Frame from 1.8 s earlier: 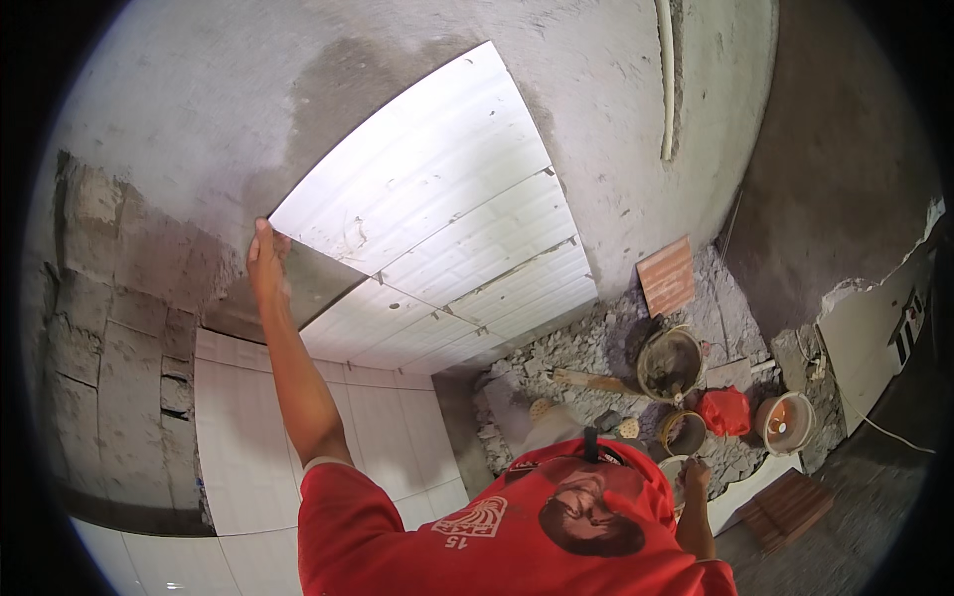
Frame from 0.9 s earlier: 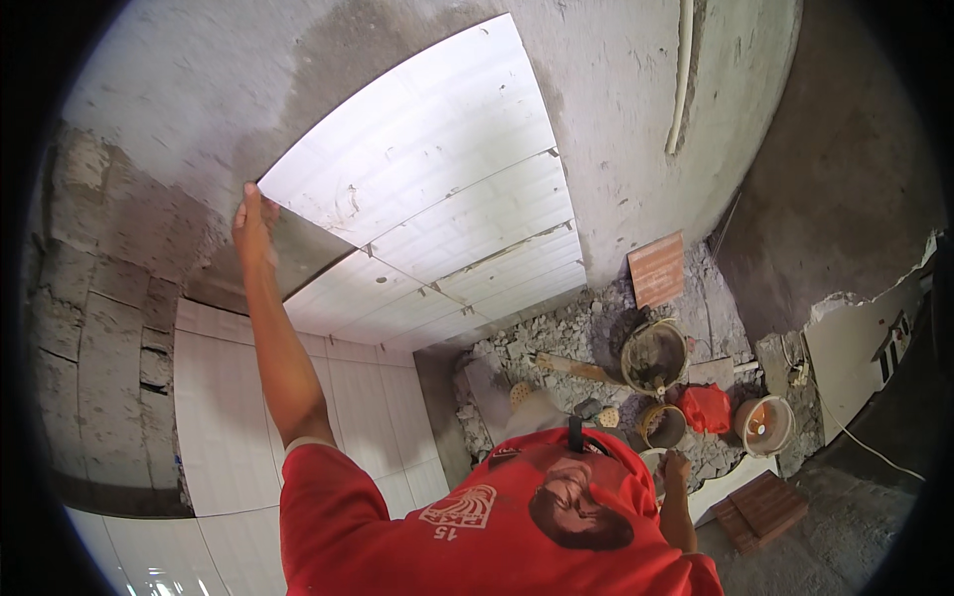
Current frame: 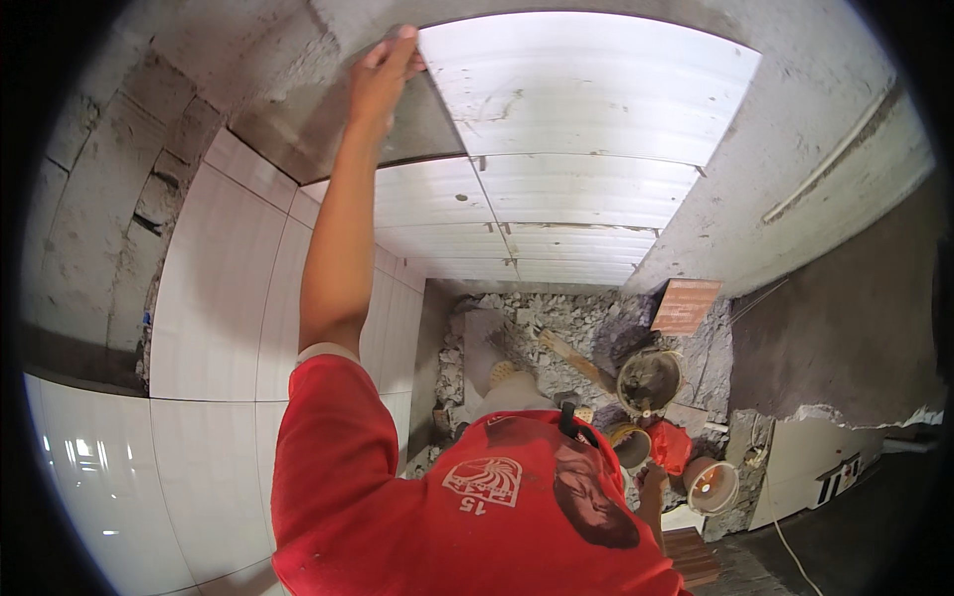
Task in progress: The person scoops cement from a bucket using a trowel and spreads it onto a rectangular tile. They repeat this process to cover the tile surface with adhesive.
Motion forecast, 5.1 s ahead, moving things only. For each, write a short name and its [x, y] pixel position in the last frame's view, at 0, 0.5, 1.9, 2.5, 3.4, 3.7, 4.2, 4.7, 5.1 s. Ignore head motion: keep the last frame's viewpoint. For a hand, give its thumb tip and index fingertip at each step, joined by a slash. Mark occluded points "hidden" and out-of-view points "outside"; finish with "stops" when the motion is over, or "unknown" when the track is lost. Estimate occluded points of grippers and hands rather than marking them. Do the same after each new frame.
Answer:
left hand: [414, 29]/[420, 46] [461, 147]/[461, 133] [489, 158]/[488, 155] [473, 183]/[472, 167] [436, 376]/[438, 378] [463, 314]/[470, 318] [468, 164]/[470, 151] [482, 164]/[478, 159] [481, 164]/[477, 158]
right hand: [646, 463]/[642, 465] [623, 457]/[620, 461] [608, 438]/[603, 445] [587, 454]/[583, 460] [557, 471]/[556, 474] [576, 468]/[573, 473] [579, 454]/[577, 460] [564, 471]/[561, 477] [573, 458]/[567, 464]

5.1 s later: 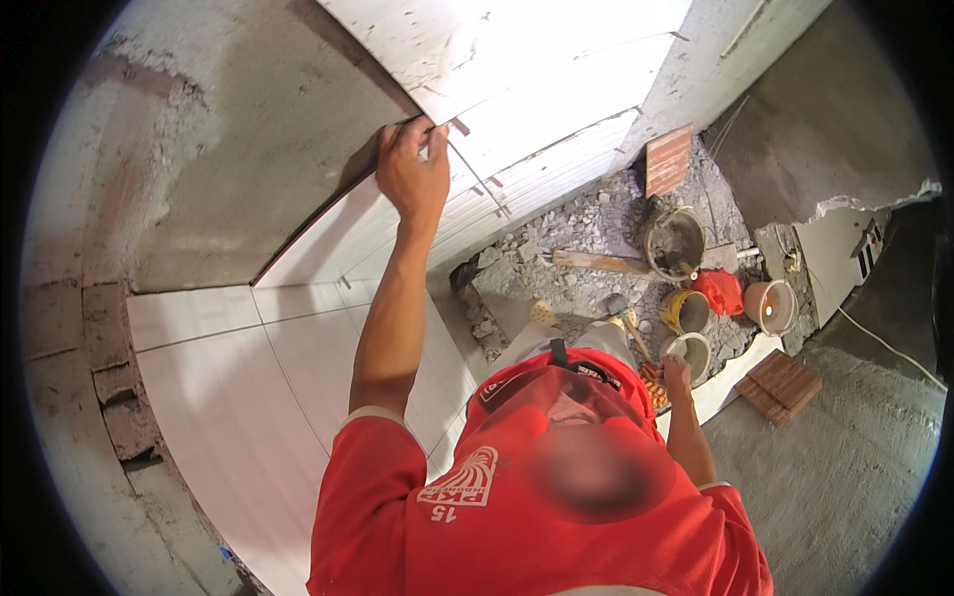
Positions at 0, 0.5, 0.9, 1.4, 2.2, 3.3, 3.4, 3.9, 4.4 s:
rectangular tile with terracotta back: [784, 383] [784, 383] [784, 383] [784, 383] [784, 383] [788, 380] [787, 379] [777, 366] [785, 353]
left hand: [443, 130]/[433, 127] [440, 130]/[431, 127] [426, 127]/[416, 124] [411, 129]/[396, 120] [528, 282]/[516, 272] [536, 255]/[529, 248] [535, 256]/[529, 249] [565, 278]/[554, 271] [563, 302]/[556, 294]
right hand: [665, 355]/[663, 362] [663, 361]/[661, 367] [663, 366]/[661, 373] [633, 395]/[629, 400] [740, 407]/[742, 409] [788, 400]/[793, 406] [788, 401]/[794, 407] [780, 376]/[780, 380] [801, 381]/[801, 400]

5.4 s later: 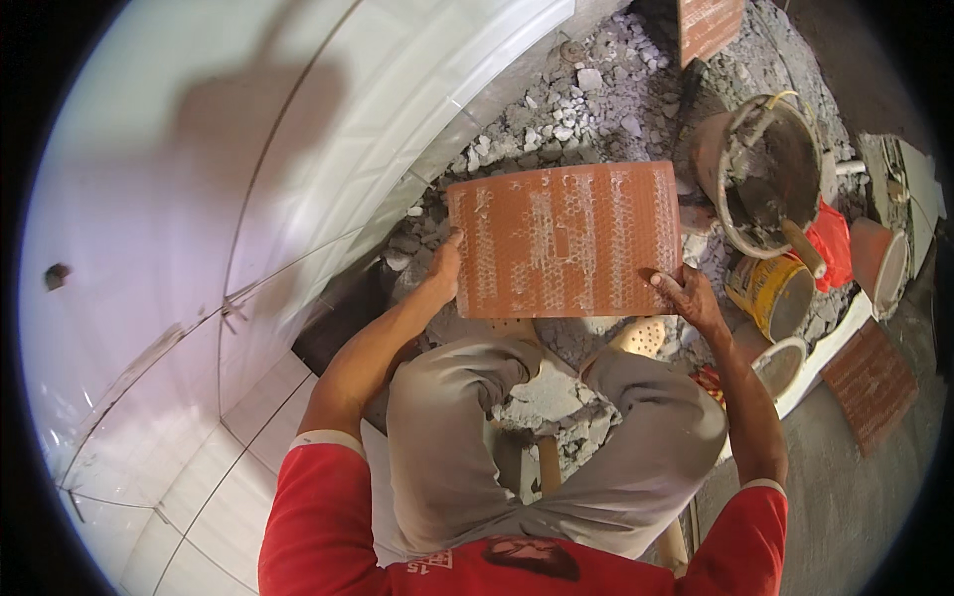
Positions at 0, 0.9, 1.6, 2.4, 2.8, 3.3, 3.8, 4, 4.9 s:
rectangular tile with terracotta back: [563, 240] [562, 200] [578, 214] stops
cement bucket with yellow handle: [763, 176] [763, 176] [763, 176] [755, 203] [749, 192] [745, 163] [741, 157] [743, 164] [739, 173]
wooden-handled trowel: [784, 226] [784, 226] [782, 209] [783, 242] [733, 248] [724, 249] [629, 238] [630, 239] [761, 189]
left hand: [462, 229]/[471, 234] [471, 208]/[464, 200] [749, 130]/[710, 74] [768, 196]/[756, 154] [758, 180]/[735, 134] [752, 139]/[720, 85] [755, 134]/[741, 108] [763, 145]/[756, 103] [740, 154]/[740, 107]
right hand: [657, 277]/[655, 274] [643, 241]/[657, 247] [795, 225]/[801, 223] [785, 270]/[793, 264] [729, 269]/[730, 254] [732, 276]/[719, 266] [640, 296]/[651, 269] [636, 299]/[646, 268] [753, 209]/[750, 201]

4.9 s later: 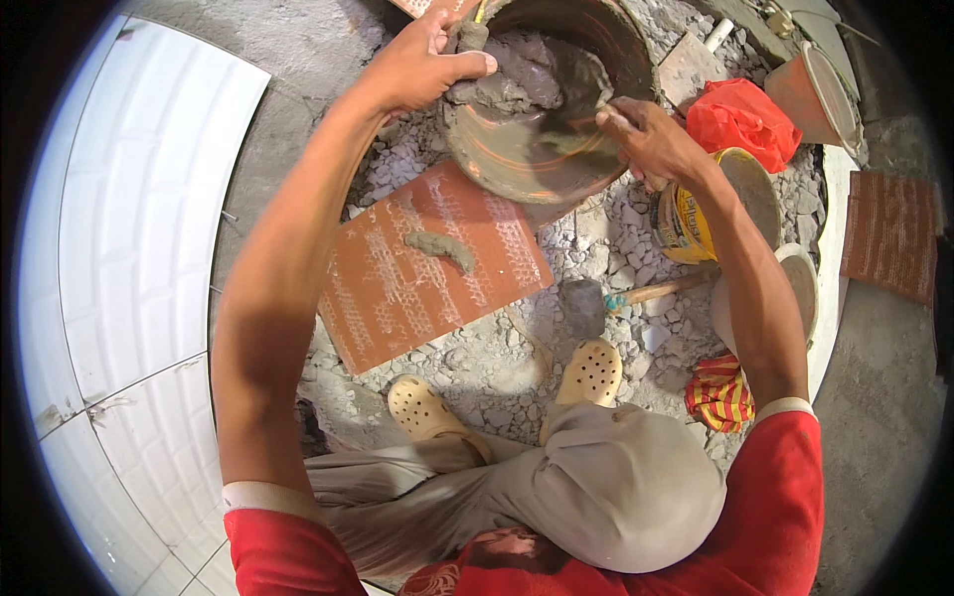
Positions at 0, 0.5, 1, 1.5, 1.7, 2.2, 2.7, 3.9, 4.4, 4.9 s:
wooden-handled trowel: [599, 95] [568, 109] [565, 99] [593, 89] [572, 77] [577, 88] [569, 86] [546, 58] [556, 77] [557, 88]
left hand: [496, 58]/[479, 24] [502, 64]/[465, 21] [506, 70]/[469, 25] [501, 61]/[468, 23] [496, 63]/[465, 25] [491, 73]/[465, 37] [484, 71]/[464, 35] [469, 79]/[459, 47] [488, 84]/[472, 41] [493, 81]/[470, 37]
right hand: [600, 120]/[604, 123] [602, 165]/[608, 141] [600, 155]/[593, 129] [613, 148]/[612, 131] [576, 123]/[583, 114] [596, 142]/[594, 132] [597, 142]/[598, 133] [567, 129]/[565, 122] [595, 147]/[590, 117] [592, 157]/[587, 127]

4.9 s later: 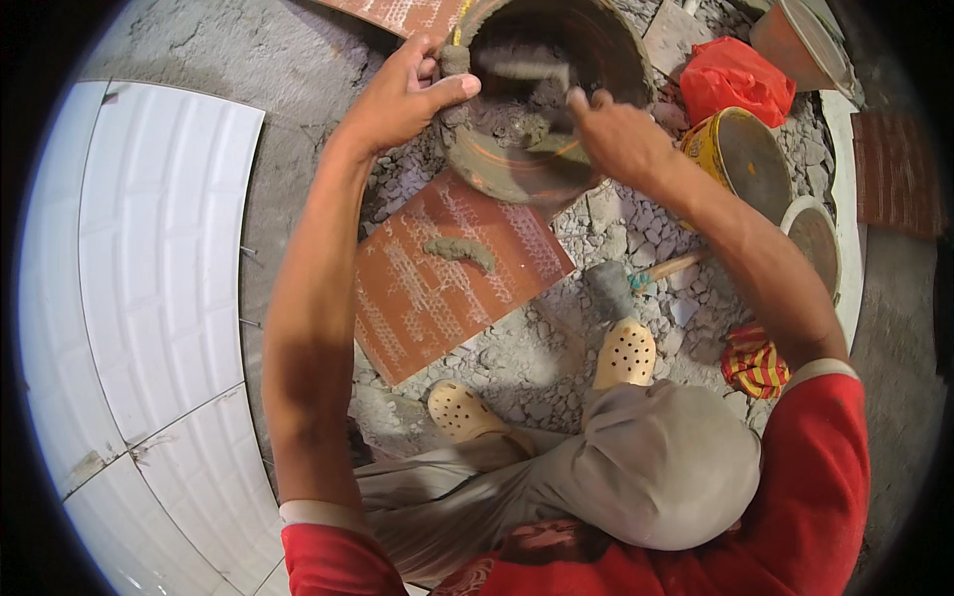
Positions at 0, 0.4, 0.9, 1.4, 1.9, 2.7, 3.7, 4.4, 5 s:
cement bucket with yellow handle: [546, 94] [548, 94] [557, 94] [566, 94] [565, 95] [563, 102] [536, 100] [526, 84] [523, 86]
wooden-handled trowel: [546, 77] [566, 96] [574, 124] [589, 121] [602, 118] [624, 72] [527, 138] [588, 128] [488, 257]
left hand: [479, 82]/[449, 43] [491, 81]/[457, 38] [511, 86]/[472, 43] [527, 83]/[478, 44] [539, 86]/[489, 54] [548, 87]/[500, 57] [478, 63]/[456, 49] [461, 47]/[454, 44] [470, 47]/[456, 46]
right hand: [592, 140]/[582, 111] [605, 154]/[603, 130] [615, 169]/[611, 152] [626, 161]/[630, 153] [652, 155]/[644, 145] [649, 118]/[659, 118] [542, 154]/[566, 166] [625, 173]/[629, 186] [537, 306]/[537, 284]

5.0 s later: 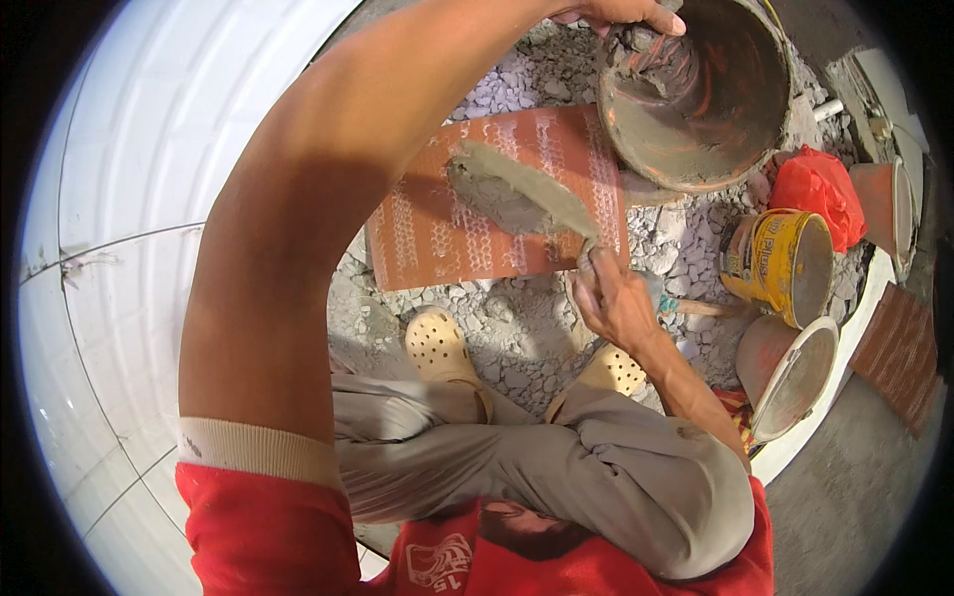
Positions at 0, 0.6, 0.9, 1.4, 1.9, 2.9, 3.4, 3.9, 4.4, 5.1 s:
cement bucket with yellow handle: [693, 86] [715, 108] [715, 109] [709, 111] [697, 101] [732, 130] [730, 129] stops
wooden-handled trowel: [555, 209] [773, 140] [705, 113] [684, 134] [669, 133] [699, 146] [715, 122] [717, 135] [720, 157] [756, 98]
left hand: [673, 25]/[657, 14] [704, 64]/[687, 38] [709, 62]/[690, 24] [699, 52]/[682, 8] [683, 29]/outside [748, 78]/[729, 31] [749, 73]/[734, 35] [751, 77]/[731, 29] [751, 77]/[732, 37] [753, 65]/[742, 17]
right hand: [578, 280]/[589, 259] [765, 205]/[773, 196] [718, 180]/[721, 172] [708, 189]/[707, 175] [702, 208]/[709, 185] [721, 212]/[722, 185] [725, 207]/[729, 171] [723, 209]/[725, 177] [726, 212]/[727, 198] [766, 136]/[770, 119]

